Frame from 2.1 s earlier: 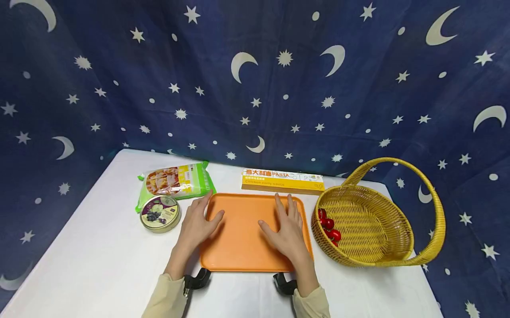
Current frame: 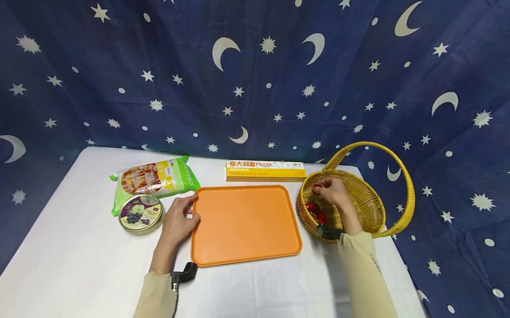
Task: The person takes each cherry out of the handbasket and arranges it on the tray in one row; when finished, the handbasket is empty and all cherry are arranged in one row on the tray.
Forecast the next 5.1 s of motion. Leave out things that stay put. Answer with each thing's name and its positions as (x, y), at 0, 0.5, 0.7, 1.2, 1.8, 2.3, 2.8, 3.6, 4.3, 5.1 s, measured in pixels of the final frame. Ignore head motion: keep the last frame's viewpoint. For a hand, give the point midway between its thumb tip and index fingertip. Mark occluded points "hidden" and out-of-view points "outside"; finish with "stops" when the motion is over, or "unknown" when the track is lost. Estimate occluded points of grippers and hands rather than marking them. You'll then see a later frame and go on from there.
dark red cherry: (316, 190) (319, 177) (321, 176) (245, 191) (209, 205) stops
right hand: (317, 189) (321, 177) (318, 175) (245, 191) (211, 205) (214, 202) (246, 186) (313, 180) (320, 204) (320, 200)

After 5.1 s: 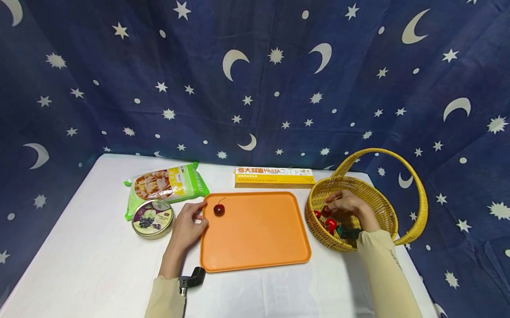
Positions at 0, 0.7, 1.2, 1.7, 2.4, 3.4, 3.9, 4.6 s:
red cherry: (326, 211) (331, 204) (330, 203) (329, 203) (326, 196) (284, 194) (262, 198) (241, 208)
right hand: (329, 206) (333, 203) (332, 202) (331, 202) (328, 196) (286, 191) (263, 197) (242, 206)

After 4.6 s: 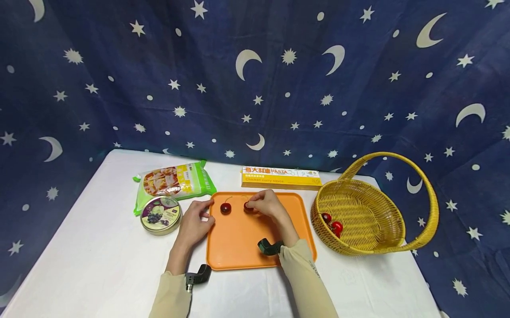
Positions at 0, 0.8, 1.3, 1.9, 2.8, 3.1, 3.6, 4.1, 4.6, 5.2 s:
red cherry: (249, 208) (238, 208) stops
dark red cherry: (326, 217) (326, 217) (326, 217) (326, 217) (326, 217) (326, 217) (326, 217) (326, 216) (325, 211) (333, 198)
right hand: (249, 205) (239, 207) (239, 206) (259, 201) (298, 191) (319, 190) (329, 207) (326, 218) (325, 211) (336, 196)

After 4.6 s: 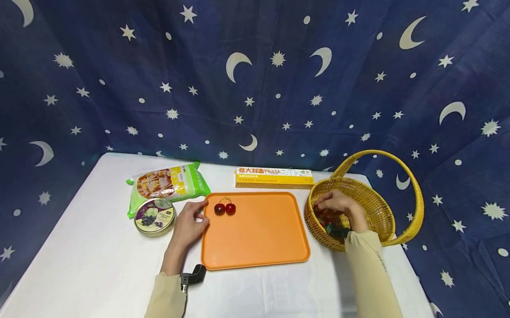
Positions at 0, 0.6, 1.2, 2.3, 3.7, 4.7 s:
dark red cherry: (318, 209) (326, 196) (289, 190) (243, 210) stops
bright red cherry: (329, 224) (329, 224) (329, 224) (329, 224) (330, 226) (290, 191)
right hand: (318, 209) (329, 194) (292, 193) (250, 206) (332, 222) (292, 189)

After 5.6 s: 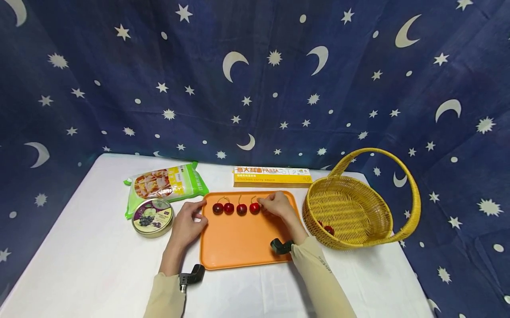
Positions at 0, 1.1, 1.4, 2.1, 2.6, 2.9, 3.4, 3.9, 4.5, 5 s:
red cherry: (329, 231) hidden hidden (323, 221) (315, 191) (288, 195) (267, 208) (263, 209) stops
right hand: (262, 206) (331, 224) (325, 224) (319, 221) (316, 193) (290, 196) (267, 208) (268, 209) (316, 186) (324, 219)

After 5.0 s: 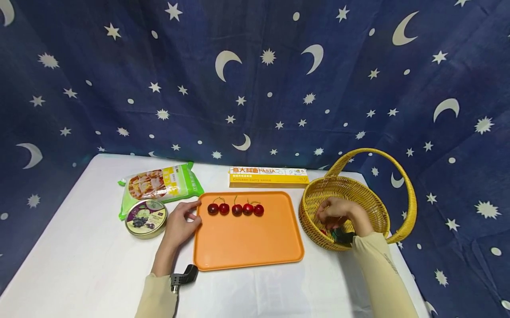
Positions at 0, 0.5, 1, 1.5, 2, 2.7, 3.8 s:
bright red cherry: hidden hidden (313, 204) (315, 195) (315, 190) (298, 190) (275, 195)
right hand: (320, 220) (318, 227) (315, 201) (319, 195) (317, 192) (302, 192) (278, 197)

